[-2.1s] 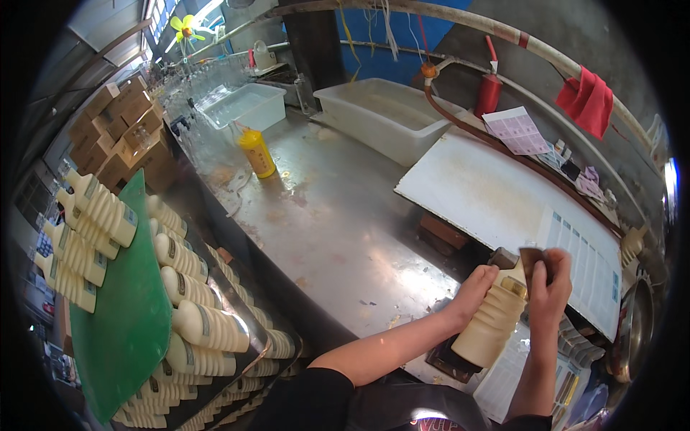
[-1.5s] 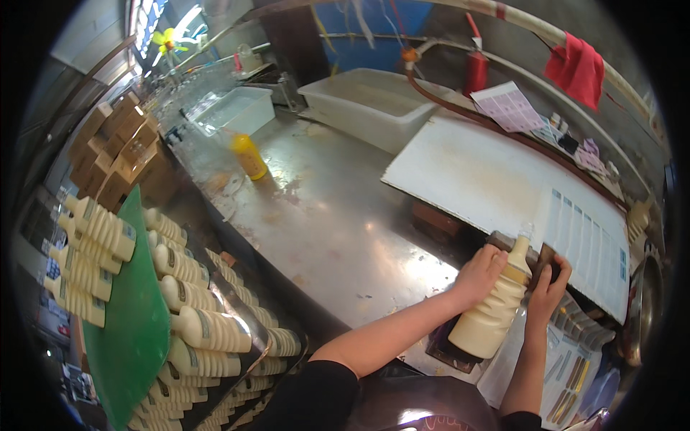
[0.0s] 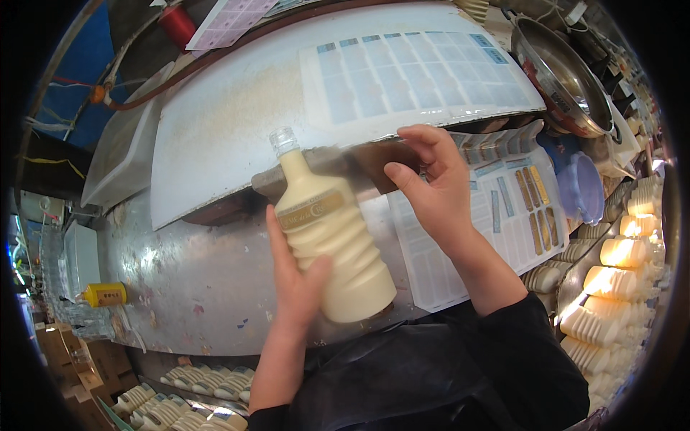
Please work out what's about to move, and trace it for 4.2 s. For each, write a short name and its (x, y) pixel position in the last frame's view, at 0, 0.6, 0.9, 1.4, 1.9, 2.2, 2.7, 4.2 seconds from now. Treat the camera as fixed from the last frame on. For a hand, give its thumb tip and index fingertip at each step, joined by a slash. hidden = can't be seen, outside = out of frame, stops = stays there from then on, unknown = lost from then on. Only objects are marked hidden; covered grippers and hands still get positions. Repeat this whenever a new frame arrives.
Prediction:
brown scraper card: (386, 164) (384, 167) (385, 167) (387, 170) (391, 176) (385, 238) stops
left hand: (324, 256)/(272, 207) (322, 260)/(277, 207) (325, 260)/(276, 206) (324, 261)/(276, 207) (326, 260)/(275, 207) (331, 258)/(276, 205) (340, 252)/(275, 210) (341, 251)/(270, 212)
right hand: (392, 166)/(398, 130) (390, 169)/(392, 141) (390, 172)/(394, 139) (391, 176)/(394, 143) (401, 162)/(390, 144) (361, 186)/(353, 182) (353, 194)/(345, 187) (354, 197)/(350, 188)

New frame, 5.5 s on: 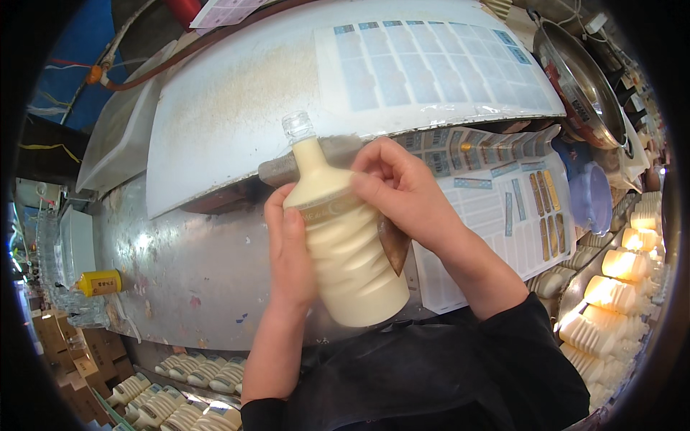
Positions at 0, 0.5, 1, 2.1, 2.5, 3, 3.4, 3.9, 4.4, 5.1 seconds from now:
brown scraper card: (394, 244) (392, 241) (392, 233) (360, 166) (390, 159) (312, 262) (329, 224) (396, 249) (395, 249) (396, 193)
left hand: (283, 206)/(296, 185) (285, 208)/(296, 185) (287, 208)/(295, 186) (321, 218)/(286, 180) (337, 279)/(293, 225) (374, 268)/(310, 222) (373, 264)/(304, 223) (299, 192)/(314, 191) (306, 192)/(314, 186) (282, 195)/(311, 188)
right hand: (350, 181)/(355, 175) (349, 179)/(359, 177) (359, 163)/(357, 172) (374, 160)/(371, 136) (401, 158)/(399, 134) (355, 270)/(326, 265) (362, 224)/(339, 213) (347, 205)/(358, 170) (345, 208)/(360, 173) (386, 149)/(372, 150)

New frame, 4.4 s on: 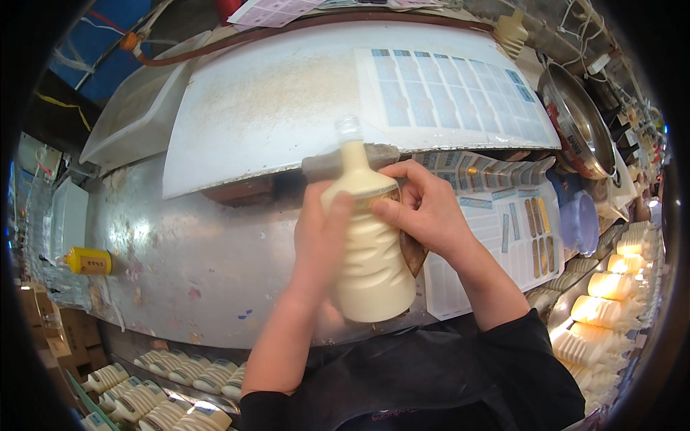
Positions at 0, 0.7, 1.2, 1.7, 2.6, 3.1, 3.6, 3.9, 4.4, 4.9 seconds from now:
cream ribbed bottle: (369, 240) (371, 239) (370, 239) (382, 240) (382, 245) (377, 244) (383, 239) (377, 237) (385, 244) (374, 244)
brown scraper card: (413, 250) (419, 199) (381, 165) (397, 168) (410, 192) (415, 169) (467, 146) (512, 128) (525, 265) (468, 289)
left hand: (338, 191)/(341, 189) (315, 191)/(338, 189) (325, 201)/(328, 191) (370, 257)/(327, 207) (379, 263)/(324, 198) (372, 263)/(310, 206) (376, 280)/(314, 224) (369, 286)/(310, 226) (361, 275)/(305, 218) (349, 257)/(301, 211)
right hand: (375, 208)/(385, 181) (416, 160)/(401, 160) (389, 173)/(397, 136) (401, 180)/(403, 149) (417, 186)/(418, 165) (433, 163)/(428, 146) (469, 105)/(468, 90) (521, 100)/(522, 100) (531, 225)/(530, 222) (472, 253)/(472, 235)

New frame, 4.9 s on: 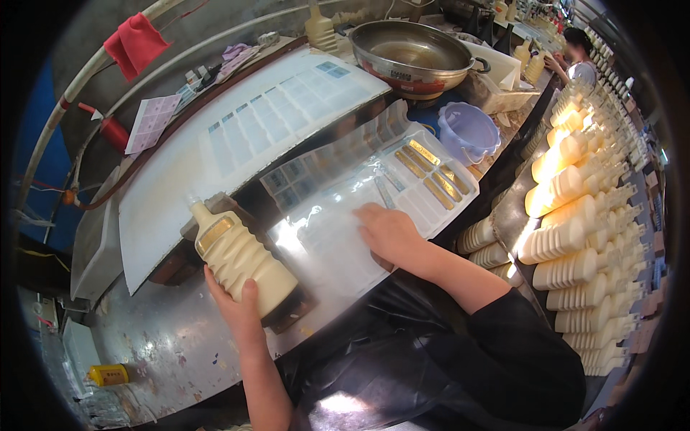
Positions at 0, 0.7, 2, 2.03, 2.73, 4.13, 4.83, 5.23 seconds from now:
brown scraper card: (383, 260) hidden hidden hidden (331, 350) (339, 282) (330, 299) (335, 298)
wide blue label with gold emblem: hidden hidden (374, 236) (375, 240) (286, 303) (276, 290) (271, 291) (268, 291)
left hand: (247, 280)/(208, 265) (250, 275)/(210, 262) (266, 295)/(221, 282) (268, 298)/(222, 285) (291, 311)/(278, 310) (245, 306)/(238, 295) (255, 300)/(241, 290) (256, 303)/(241, 290)
right hand: (364, 229)/(358, 214) (359, 236)/(353, 218) (398, 273)/(390, 260) (398, 274)/(391, 263) (297, 317)/(285, 301) (294, 256)/(293, 253) (285, 277)/(281, 260) (289, 273)/(283, 261)

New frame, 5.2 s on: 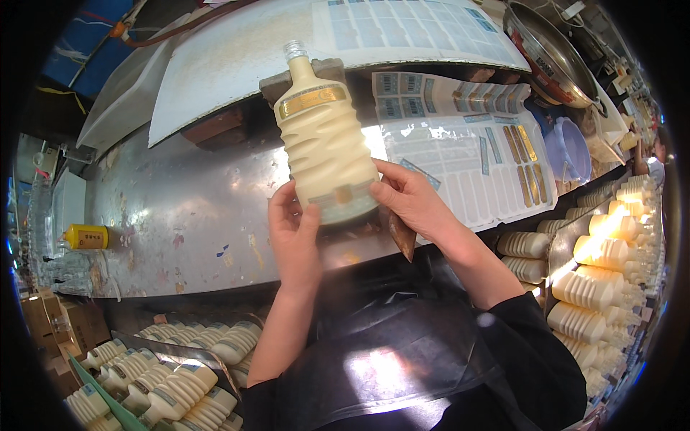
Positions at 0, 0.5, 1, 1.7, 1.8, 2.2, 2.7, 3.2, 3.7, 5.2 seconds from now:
brown scraper card: (402, 234) (402, 234) (403, 234) (405, 229) (410, 230) (413, 218) (421, 235) (410, 242) (399, 237) (351, 209)
left hand: (314, 204)/(296, 181) (315, 204)/(297, 181) (316, 204)/(297, 182) (324, 211)/(297, 181) (337, 221)/(299, 184) (347, 214)/(303, 177) (331, 219)/(293, 180) (325, 222)/(287, 183) (314, 201)/(294, 180) (289, 199)/(288, 175)
right hand: (368, 185)/(359, 169) (368, 186)/(359, 168) (368, 187)/(358, 168) (373, 175)/(360, 163) (380, 173)/(363, 164) (390, 171)/(367, 167) (389, 185)/(369, 163) (382, 189)/(358, 165) (367, 183)/(357, 165) (372, 207)/(364, 186)

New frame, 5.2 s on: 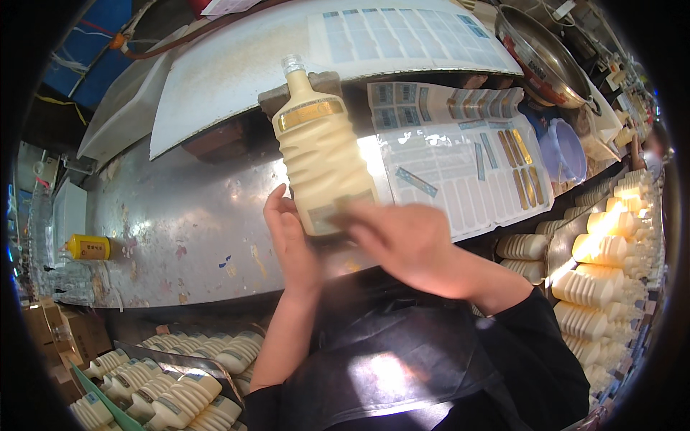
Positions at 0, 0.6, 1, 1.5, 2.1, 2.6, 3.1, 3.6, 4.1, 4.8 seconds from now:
brown scraper card: (350, 219) (392, 200) (389, 238) (388, 242) (389, 241) (391, 230) (334, 246) (327, 235) (375, 220) (369, 219)
left hand: (289, 210)/(288, 186) (295, 212)/(289, 185) (308, 206)/(290, 184) (312, 210)/(291, 186) (304, 211)/(292, 185) (310, 217)/(293, 186) (345, 224)/(303, 190) (341, 222)/(305, 190) (343, 234)/(300, 194) (302, 207)/(284, 188)
right hand: (371, 216)/(362, 196) (400, 186)/(397, 175) (364, 191)/(356, 179) (364, 202)/(359, 180) (365, 196)/(357, 178) (385, 185)/(371, 179) (374, 245)/(351, 242) (360, 258)/(334, 245) (376, 209)/(381, 188) (379, 205)/(381, 186)

